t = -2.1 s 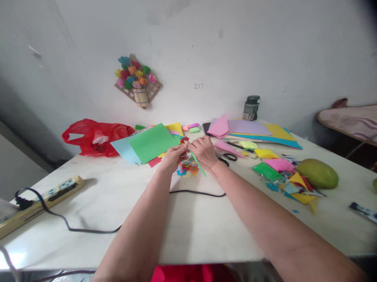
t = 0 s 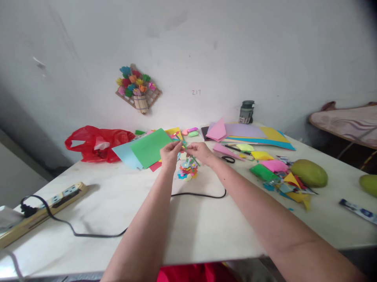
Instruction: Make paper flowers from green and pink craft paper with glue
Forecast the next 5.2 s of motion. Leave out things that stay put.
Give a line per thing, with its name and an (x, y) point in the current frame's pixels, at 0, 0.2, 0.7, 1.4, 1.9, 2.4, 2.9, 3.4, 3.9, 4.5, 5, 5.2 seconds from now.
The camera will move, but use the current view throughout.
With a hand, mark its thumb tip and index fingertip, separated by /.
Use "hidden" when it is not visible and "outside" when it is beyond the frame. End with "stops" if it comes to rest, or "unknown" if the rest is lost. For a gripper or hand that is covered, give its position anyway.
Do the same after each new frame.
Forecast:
red paper flower with green stem: (186, 147) (190, 144) (196, 141) (194, 143) (192, 147) (192, 146) (185, 149) (193, 157) (185, 152) (181, 148) (181, 148) (185, 151)
left hand: (183, 142)/(182, 142) (182, 142)/(180, 145) (197, 147)/(189, 162) (187, 148)/(181, 149) (183, 145)/(181, 152) unknown
right hand: (185, 151)/(186, 153) (189, 146)/(190, 149) (196, 143)/(197, 146) (195, 147)/(195, 149) (192, 151)/(195, 153) (193, 148)/(194, 152) (189, 153)/(189, 155) (188, 144)/(188, 148) (211, 131)/(210, 136) (183, 153)/(180, 149) (190, 144)/(189, 147) (205, 132)/(203, 139)

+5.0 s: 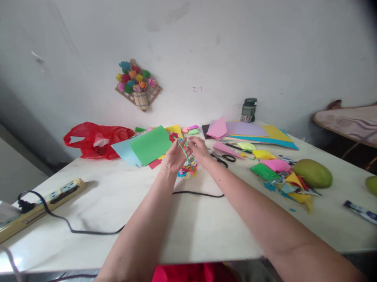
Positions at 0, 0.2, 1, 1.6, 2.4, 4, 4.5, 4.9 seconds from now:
red paper flower with green stem: (181, 146) (184, 149) (183, 149) (175, 143) (177, 139) (180, 133) (191, 131) (192, 130)
pink paper cone: (224, 148) (224, 148) (224, 148) (214, 144) (188, 147) (183, 136) (180, 137) (180, 137)
right hand: (190, 141)/(188, 145) (206, 129)/(203, 137) (218, 142)/(220, 135) (216, 150)/(214, 140) (195, 154)/(188, 145) (185, 148)/(184, 137) (189, 140)/(187, 124) (190, 137)/(186, 128)

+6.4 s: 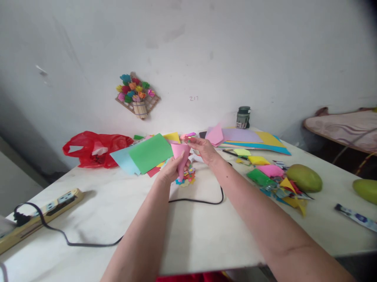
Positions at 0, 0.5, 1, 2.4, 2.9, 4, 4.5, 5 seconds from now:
pink paper cone: (181, 157) (181, 157) (181, 158) (178, 151) (178, 157) (182, 158) (194, 142) (191, 142)
left hand: (184, 153)/(191, 156) (181, 153)/(190, 156) (182, 153)/(191, 156) (191, 156)/(183, 146) (166, 150)/(188, 157) (172, 150)/(192, 159) (196, 161)/(190, 151) (197, 161)/(195, 157)
right hand: (188, 144)/(186, 139) (189, 145)/(187, 141) (190, 144)/(187, 141) (188, 143)/(182, 143) (199, 135)/(189, 141) (177, 161)/(174, 154) (183, 147)/(193, 130) (182, 148)/(193, 130)

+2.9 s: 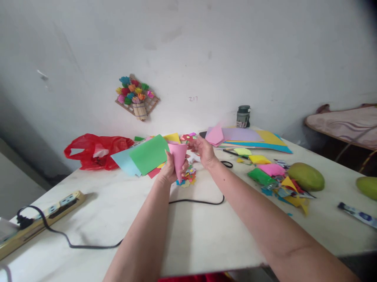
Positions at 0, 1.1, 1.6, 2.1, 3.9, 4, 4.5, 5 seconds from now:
red paper flower with green stem: (187, 139) (190, 146) (192, 140) (185, 137) (167, 137) (169, 139) (174, 148) (169, 146)
pink paper cone: (178, 157) (182, 159) (194, 143) (191, 142) (179, 145) stops
left hand: (166, 151)/(188, 158) (171, 151)/(192, 160) (196, 162)/(190, 151) (197, 161)/(195, 158) (186, 153)/(182, 152) (187, 154)/(182, 152) (186, 154)/(180, 154) (188, 153)/(182, 155)
right hand: (199, 135)/(188, 141) (177, 161)/(174, 154) (182, 147)/(192, 130) (182, 149)/(193, 131) (189, 159)/(185, 151) (190, 160)/(183, 152) (185, 162)/(181, 155) (185, 159)/(183, 156)

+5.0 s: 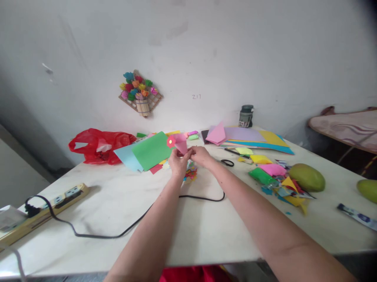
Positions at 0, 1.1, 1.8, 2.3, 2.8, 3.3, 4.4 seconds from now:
red paper flower with green stem: (171, 143) (166, 146) (196, 137) (189, 132) (182, 126) (162, 132) hidden
pink paper cone: (181, 144) (179, 144) (209, 140) (216, 138) (195, 136) (174, 141) (152, 153)
left hand: (190, 151)/(184, 152) (191, 150)/(187, 153) (190, 153)/(186, 154) (187, 153)/(185, 154) (190, 149)/(188, 149) (180, 149)/(180, 149) (160, 159)/(153, 159)
right hand: (187, 156)/(185, 153) (190, 155)/(189, 155) (217, 147)/(217, 147) (221, 150)/(221, 150) (198, 150)/(201, 152) (188, 157)/(187, 157) (195, 151)/(194, 153)

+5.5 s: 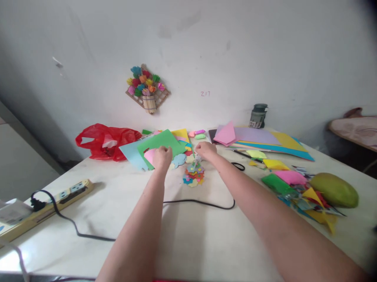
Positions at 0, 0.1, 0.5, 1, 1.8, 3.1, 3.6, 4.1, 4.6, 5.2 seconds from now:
green paper stem: hidden hidden hidden hidden (201, 153) (194, 166) (197, 161) (197, 159) stops
right hand: (198, 150)/(196, 151) (197, 150)/(196, 151) (192, 147)/(194, 147) (189, 140)/(190, 141) (202, 146)/(205, 151) (205, 149)/(203, 151) (209, 147)/(209, 153) (212, 147)/(213, 152) (214, 147)/(217, 154) (219, 144)/(217, 147)

